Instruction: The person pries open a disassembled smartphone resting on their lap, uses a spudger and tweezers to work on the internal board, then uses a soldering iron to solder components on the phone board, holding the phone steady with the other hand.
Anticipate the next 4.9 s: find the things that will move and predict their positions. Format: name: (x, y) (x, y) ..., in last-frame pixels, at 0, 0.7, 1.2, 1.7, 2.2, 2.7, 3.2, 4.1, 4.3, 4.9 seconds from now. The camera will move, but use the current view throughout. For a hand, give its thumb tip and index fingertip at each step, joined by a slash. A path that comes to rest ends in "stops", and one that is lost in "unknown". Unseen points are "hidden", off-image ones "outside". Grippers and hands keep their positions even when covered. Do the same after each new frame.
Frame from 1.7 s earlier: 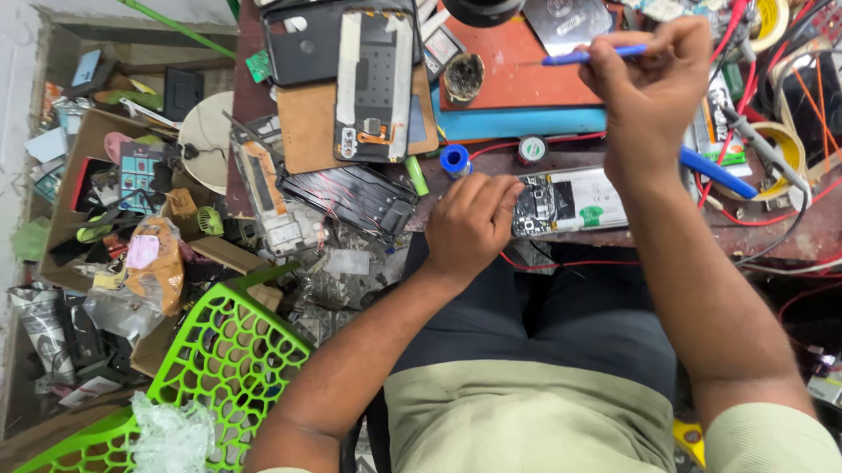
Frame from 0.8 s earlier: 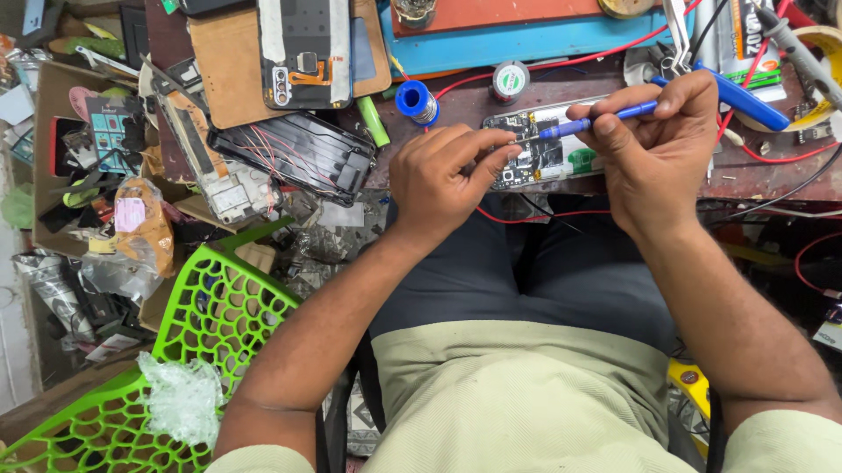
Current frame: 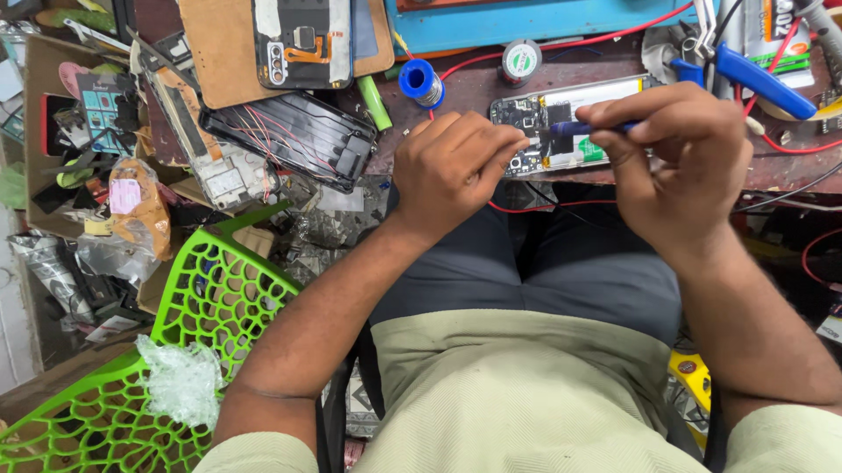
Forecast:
blue precision screwdriver: (599, 127) (600, 146) (586, 161) (588, 145) (603, 158) (587, 156) (583, 164) (583, 160) (580, 161) (616, 127)
left hand: (523, 143)/(514, 141) (526, 147)/(517, 139) (524, 148)/(517, 139) (530, 149)/(531, 127) (513, 117)/(510, 107) (513, 119)/(510, 109) (511, 121)/(508, 110) (508, 121)/(498, 115) (511, 125)/(501, 114) (521, 138)/(509, 134)
right hand: (601, 134)/(659, 124) (583, 146)/(650, 150) (567, 159)/(621, 154) (590, 137)/(639, 132) (590, 157)/(638, 129) (581, 151)/(615, 128) (569, 167)/(600, 142) (583, 159)/(595, 139) (569, 164)/(595, 145) (624, 130)/(694, 126)

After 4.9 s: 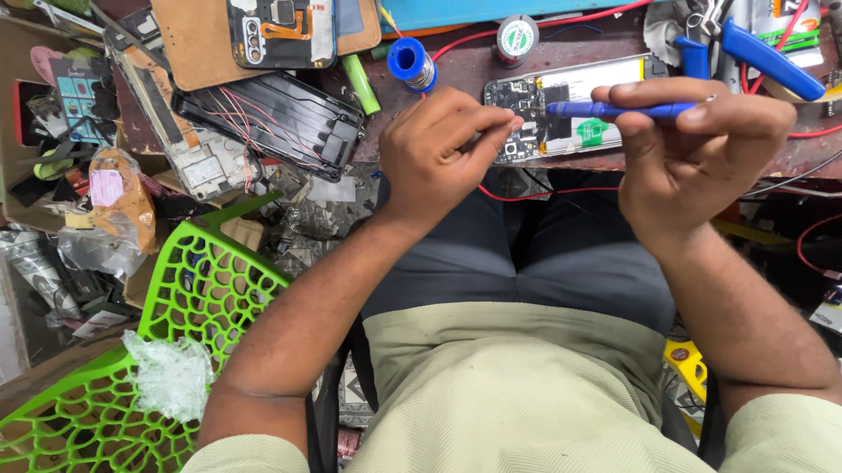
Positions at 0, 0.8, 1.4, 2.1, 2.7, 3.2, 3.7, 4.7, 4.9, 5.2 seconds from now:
blue precision screwdriver: (616, 110) (604, 132) (614, 114) (625, 94) (573, 148) (559, 151) (528, 157) (544, 151) (543, 147) (548, 158)
left hand: (516, 123)/(504, 119) (517, 126)/(503, 124) (518, 130)/(506, 115) (519, 169)/(498, 100) (522, 168)/(502, 101) (524, 167)/(502, 104) (553, 169)/(503, 100) (521, 165)/(491, 113) (521, 168)/(492, 93) (525, 165)/(493, 86)
right hand: (625, 113)/(697, 108) (610, 137)/(676, 139) (548, 145)/(569, 143) (623, 96)/(720, 51) (563, 153)/(623, 143) (553, 155)/(601, 141) (528, 163)/(546, 146) (543, 142)/(548, 117) (542, 144)/(564, 112) (535, 154)/(562, 121)

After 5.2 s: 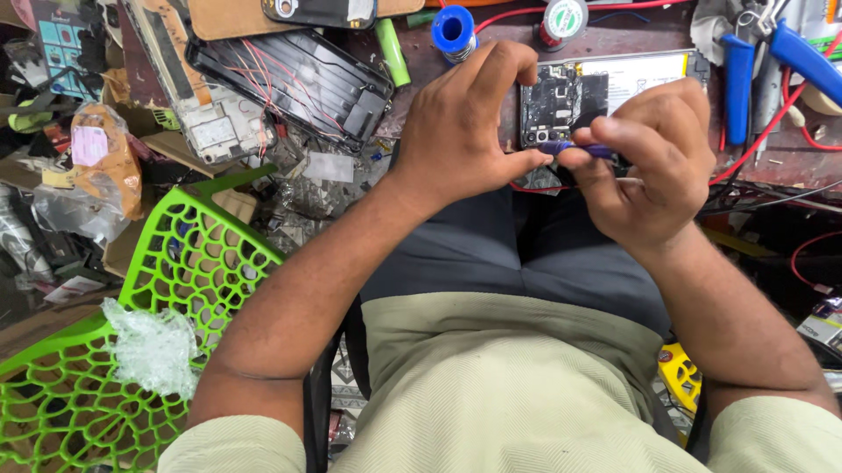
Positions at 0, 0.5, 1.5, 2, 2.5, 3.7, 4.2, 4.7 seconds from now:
blue precision screwdriver: (579, 150) (745, 105) (657, 214) (665, 24) hidden outside stops
phone back cover with white tape and orange flex cable: (320, 12) (320, 12) (320, 12) (320, 12) (320, 12) (343, 5) (626, 185) (522, 121)
left hand: (545, 156)/(527, 70) (539, 160)/(525, 80) (518, 160)/(500, 99) (527, 158)/(509, 103) (543, 153)/(530, 98) (524, 120)/(505, 90) (528, 157)/(531, 138) (471, 100)/(487, 70)
right hand: (562, 145)/(600, 112) (746, 103)/(789, 86) (624, 271)/(589, 241) (631, 86)/(653, 35) outside (420, 156)/(392, 124) (588, 288)/(575, 269) (761, 193)/(757, 158)

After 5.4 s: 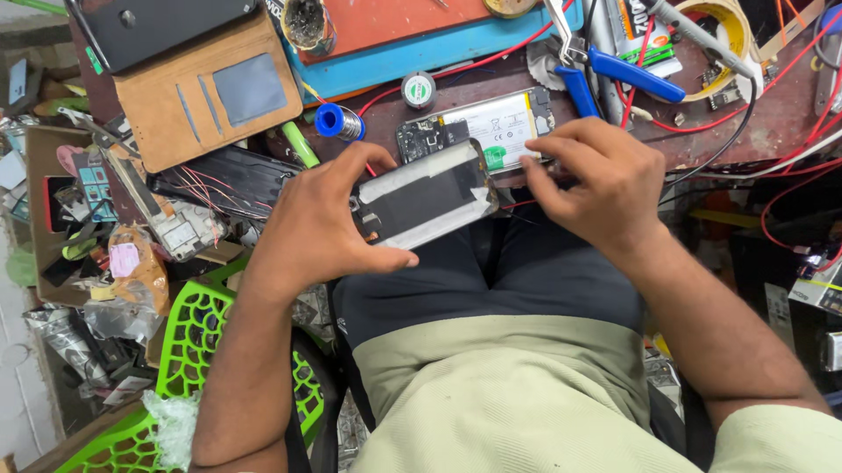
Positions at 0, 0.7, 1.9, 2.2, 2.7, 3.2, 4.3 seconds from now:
phone back cover with white tape and orange flex cable: (424, 197) (410, 166) (431, 171) (432, 171) (396, 160) (398, 164) (420, 166)
left hand: (407, 257)/(387, 164) (413, 215)/(381, 123) (422, 221)/(394, 136) (422, 223)/(394, 136) (393, 207)/(365, 125) (399, 206)/(371, 126) (410, 214)/(402, 138)
right hand: (531, 155)/(538, 145) (546, 147)/(554, 140) (565, 132)/(565, 124) (567, 133)/(565, 124) (583, 133)/(578, 125) (544, 152)/(552, 147) (566, 139)/(565, 124)

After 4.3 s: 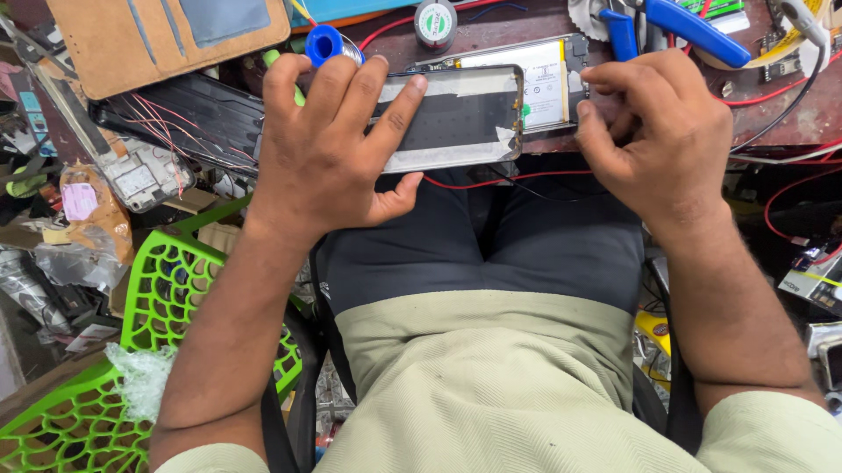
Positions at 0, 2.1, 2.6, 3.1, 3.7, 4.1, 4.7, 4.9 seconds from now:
phone back cover with white tape and orange flex cable: (428, 121) (478, 65) (463, 59) (473, 90) (432, 106) stops
curved metal tweezers: hidden hidden hidden hidden outside outside (618, 293) (649, 336)
small yellow tin of brown flux: hidden hidden hidden outside outside outside (509, 218) (520, 245)
left hand: (411, 176)/(409, 86) (520, 105)/(492, 50) (525, 106)/(488, 53) (490, 150)/(466, 82) outside outside (512, 251)/(491, 160) (517, 280)/(495, 190)

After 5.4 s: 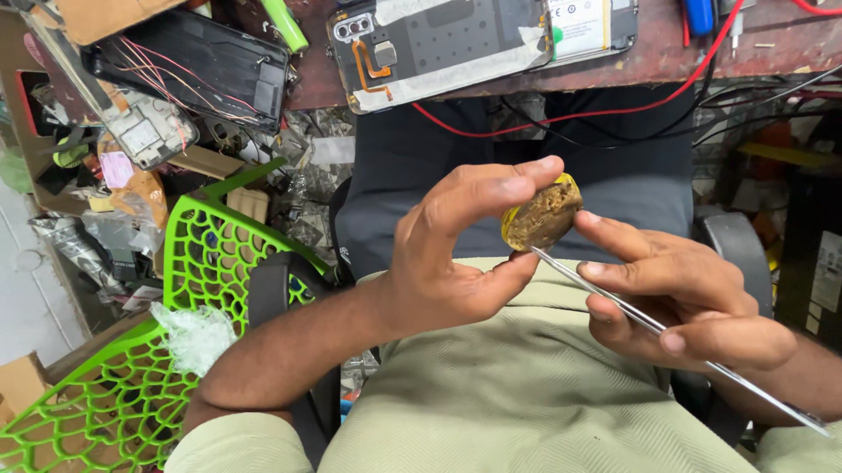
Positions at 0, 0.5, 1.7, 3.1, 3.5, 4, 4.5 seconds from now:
phone back cover with white tape and orange flex cable: (441, 46) (441, 46) (441, 46) (458, 61) stops
curved metal tweezers: (674, 339) (665, 332) (772, 151) (648, 129) (638, 130) (652, 127) (663, 114)
small yellow tin of brown flux: (542, 214) (545, 214) (476, 125) (526, 154) (527, 157) (527, 163) (523, 155)
left hand: (538, 247)/(517, 183) (543, 247)/(528, 200) (488, 161)/(452, 100) (538, 167)/(591, 158) (527, 162)/(597, 162) (525, 163)/(598, 172) (528, 157)/(593, 163)
right hand: (587, 296)/(684, 311) (581, 296)/(669, 306) (739, 153)/(733, 122) (605, 83)/(669, 61) (595, 86)/(659, 69) (602, 83)/(672, 63) (606, 69)/(678, 37)

